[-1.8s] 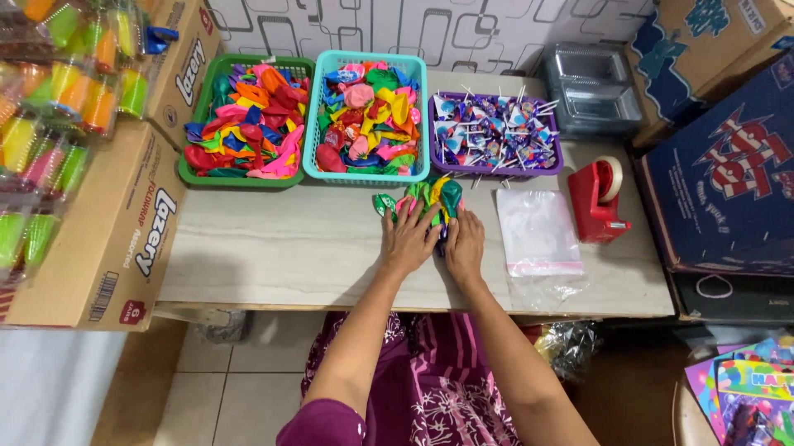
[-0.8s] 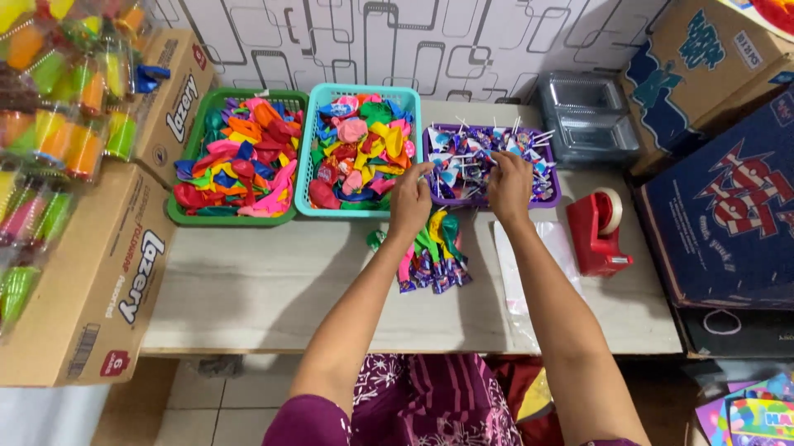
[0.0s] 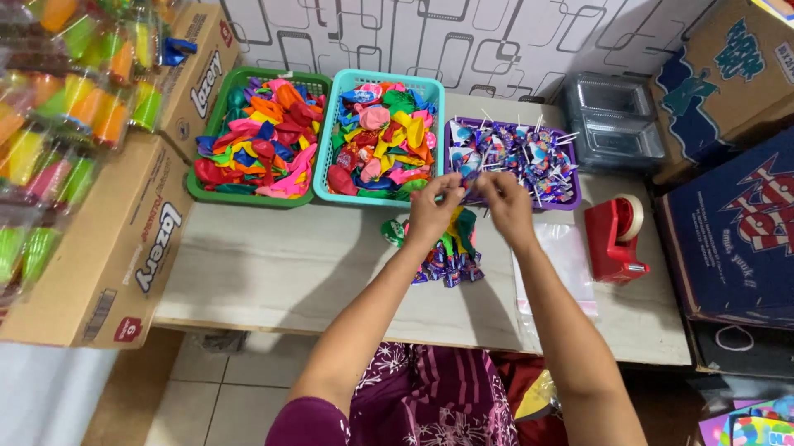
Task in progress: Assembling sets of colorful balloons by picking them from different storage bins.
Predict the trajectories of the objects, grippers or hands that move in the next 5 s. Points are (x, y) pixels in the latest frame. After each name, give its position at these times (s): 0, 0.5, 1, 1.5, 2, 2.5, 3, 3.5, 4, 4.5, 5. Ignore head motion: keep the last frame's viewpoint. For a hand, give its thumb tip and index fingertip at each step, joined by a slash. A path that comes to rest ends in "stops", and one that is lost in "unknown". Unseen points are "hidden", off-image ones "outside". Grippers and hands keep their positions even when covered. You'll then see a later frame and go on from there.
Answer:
green balloon: hidden hidden hidden (414, 228) (396, 212) (410, 222) (410, 227) (416, 227) (424, 235) (446, 226) (441, 228)
purple-wrapped lollipop: (468, 186) (434, 228) (434, 237) (424, 224) (429, 277) (425, 276) (425, 276) (430, 274) (430, 280) (432, 282) (422, 273)
left hand: (461, 189)/(458, 175) (414, 221)/(418, 220) (398, 186)/(400, 192) (414, 203)/(415, 201) (405, 224)/(413, 212) (425, 251)/(431, 228) (427, 256)/(420, 237) (422, 255)/(402, 228) (424, 265)/(423, 264) (423, 267)/(424, 265) (426, 263)/(423, 248)
right hand: (479, 179)/(479, 182) (439, 227)/(438, 223) (440, 234)/(439, 233) (426, 216)/(429, 211) (431, 266)/(432, 265) (424, 276)/(425, 270) (426, 274)/(436, 259) (432, 273)/(436, 259) (435, 277)/(435, 269) (442, 266)/(444, 263) (433, 261)/(435, 261)

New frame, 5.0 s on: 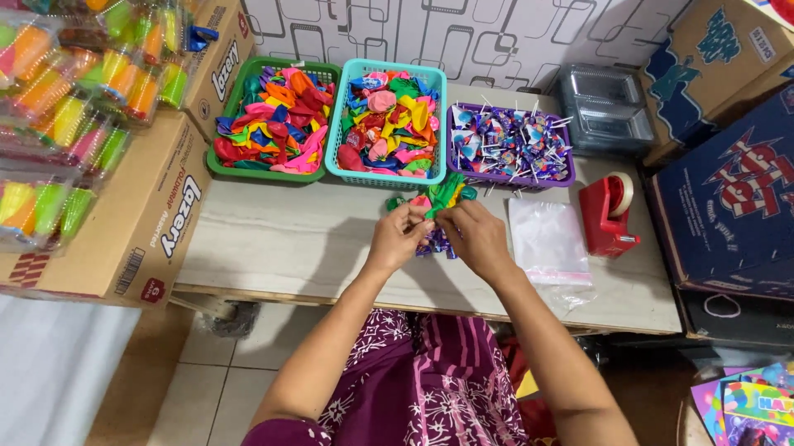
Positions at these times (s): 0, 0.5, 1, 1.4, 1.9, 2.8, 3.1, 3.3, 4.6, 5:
purple-wrapped lollipop: (429, 227) (438, 238) (446, 240) (449, 234) (449, 234) (449, 234) (449, 234) (449, 234) hidden hidden
purple-wrapped lollipop: hidden hidden hidden hidden hidden hidden (494, 143) (476, 150) (438, 186) (439, 192)
left hand: (431, 225)/(429, 212) (435, 227)/(432, 219) (443, 231)/(439, 219) (453, 204)/(452, 191) (477, 178)/(482, 167) (451, 172)/(458, 165) (427, 152)/(434, 146) (429, 141)/(433, 136) (424, 151)/(425, 146) (440, 181)/(429, 154)
right hand: (439, 218)/(441, 218) (449, 231)/(448, 230) (451, 233)/(456, 227) (484, 202)/(487, 199) (514, 155)/(509, 152) (505, 158)/(503, 151) (491, 144)/(494, 136) (474, 148)/(477, 141) (440, 191)/(444, 182) (441, 196)/(444, 187)

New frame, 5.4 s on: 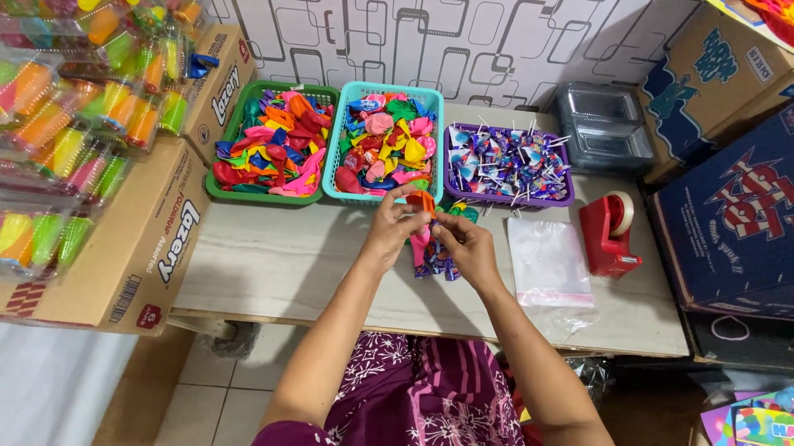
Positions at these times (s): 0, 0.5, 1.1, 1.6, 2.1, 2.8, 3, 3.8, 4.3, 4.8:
orange balloon: (423, 201) (415, 192) (418, 193) (413, 196) (414, 195) (406, 184) (410, 194) (411, 195) (414, 194) (414, 200)
purple-wrapped lollipop: (433, 223) (434, 226) (433, 225) (433, 226) (433, 231) (425, 238) (432, 235) stops
left hand: (430, 215)/(413, 188) (409, 196)/(403, 185) (429, 221)/(427, 215) (426, 218)/(426, 215) (425, 222)/(427, 226) (423, 202)/(406, 179) (429, 216)/(408, 186) (418, 221)/(395, 189) (420, 225)/(420, 216) (423, 225)/(423, 221)

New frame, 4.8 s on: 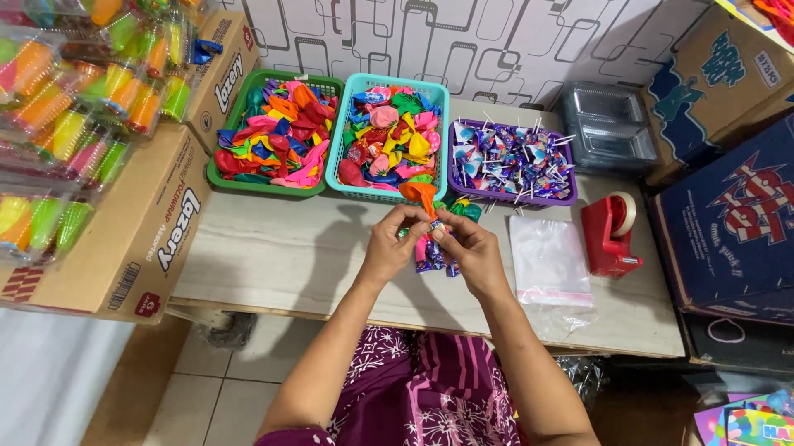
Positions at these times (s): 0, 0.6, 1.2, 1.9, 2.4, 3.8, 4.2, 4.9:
orange balloon: (421, 195) (435, 186) (446, 186) (441, 183) (445, 187) (439, 188) (441, 182) (450, 212)
purple-wrapped lollipop: (437, 228) (439, 237) (444, 239) (440, 225) (426, 225) (430, 232) (433, 228) (448, 250)
left hand: (429, 220)/(429, 215) (434, 227)/(434, 219) (433, 223)/(434, 233) (433, 224)/(428, 213) (424, 222)/(425, 214) (426, 223)/(423, 219) (427, 218)/(426, 215) (443, 240)/(447, 232)
right hand: (435, 234)/(440, 214) (441, 227)/(444, 218) (450, 223)/(450, 217) (454, 215)/(448, 209) (433, 216)/(433, 216) (444, 214)/(446, 218) (446, 221)/(447, 219) (455, 242)/(459, 235)

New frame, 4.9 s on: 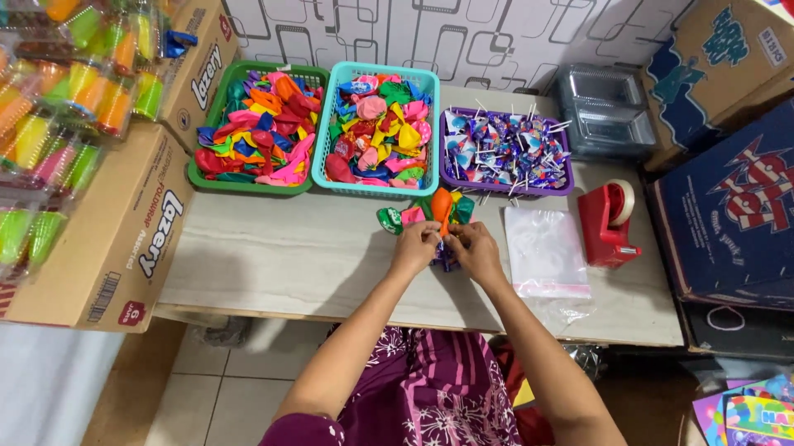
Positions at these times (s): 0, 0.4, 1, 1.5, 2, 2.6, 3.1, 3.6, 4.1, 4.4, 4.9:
pink polka-dot balloon: hidden hidden hidden hidden hidden (416, 154) (430, 212) (395, 198) (399, 206) (405, 217) (402, 218)
purple-wrapped lollipop: hidden hidden (477, 168) (444, 203) (442, 203) (454, 201) (446, 196) (425, 253) (433, 251) stops
left hand: (434, 235)/(438, 226) (432, 176)/(441, 165) (432, 165)/(436, 142) (434, 193)/(438, 187) (395, 159)/(396, 154) (401, 151)/(404, 152) (431, 229)/(436, 235) (400, 199)/(418, 183) (433, 226)/(428, 214) (439, 239)/(435, 228) (434, 246)/(424, 240)
right hand: (446, 237)/(450, 229) (476, 176)/(475, 169) (477, 163)/(478, 160) (448, 190)/(456, 182) (444, 198)/(442, 198) (457, 195)/(457, 195) (446, 195)/(445, 193) (428, 259)/(427, 250) (434, 255)/(435, 244) (432, 256)/(440, 238) (428, 256)/(431, 236)

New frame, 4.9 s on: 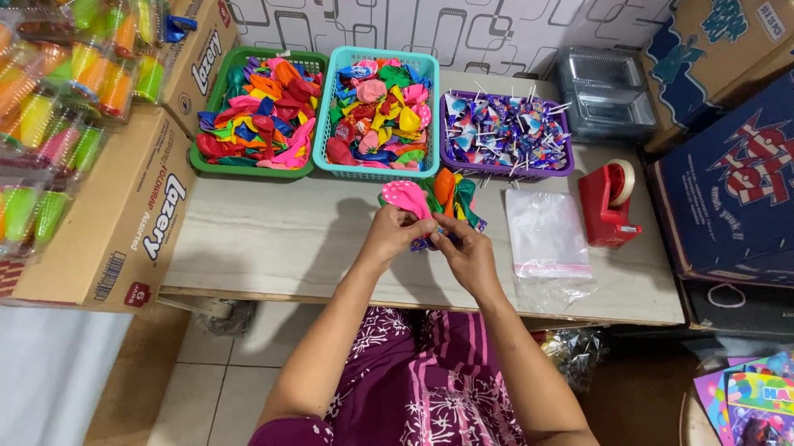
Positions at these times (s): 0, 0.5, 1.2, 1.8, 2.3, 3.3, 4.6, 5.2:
pink polka-dot balloon: (406, 197) (422, 192) (436, 185) (439, 187) (444, 202) (456, 186) stops
purple-wrapped lollipop: (440, 230) (435, 225) (432, 227) (426, 220) (437, 239) (450, 231) stops
purple-wrapped lollipop: hidden hidden hidden hidden hidden hidden (473, 129) (444, 183)
left hand: (438, 224)/(428, 220) (429, 222)/(430, 216) (424, 217)/(425, 218) (424, 220)/(422, 215) (433, 230)/(433, 223) (448, 207)/(445, 195) (469, 151)/(465, 132) (436, 186)/(441, 185)
right hand: (432, 234)/(434, 215) (436, 227)/(436, 221) (438, 216)/(438, 213) (431, 214)/(434, 212) (444, 234)/(447, 234) (451, 208)/(451, 195) (478, 116)/(481, 119) (442, 171)/(443, 172)

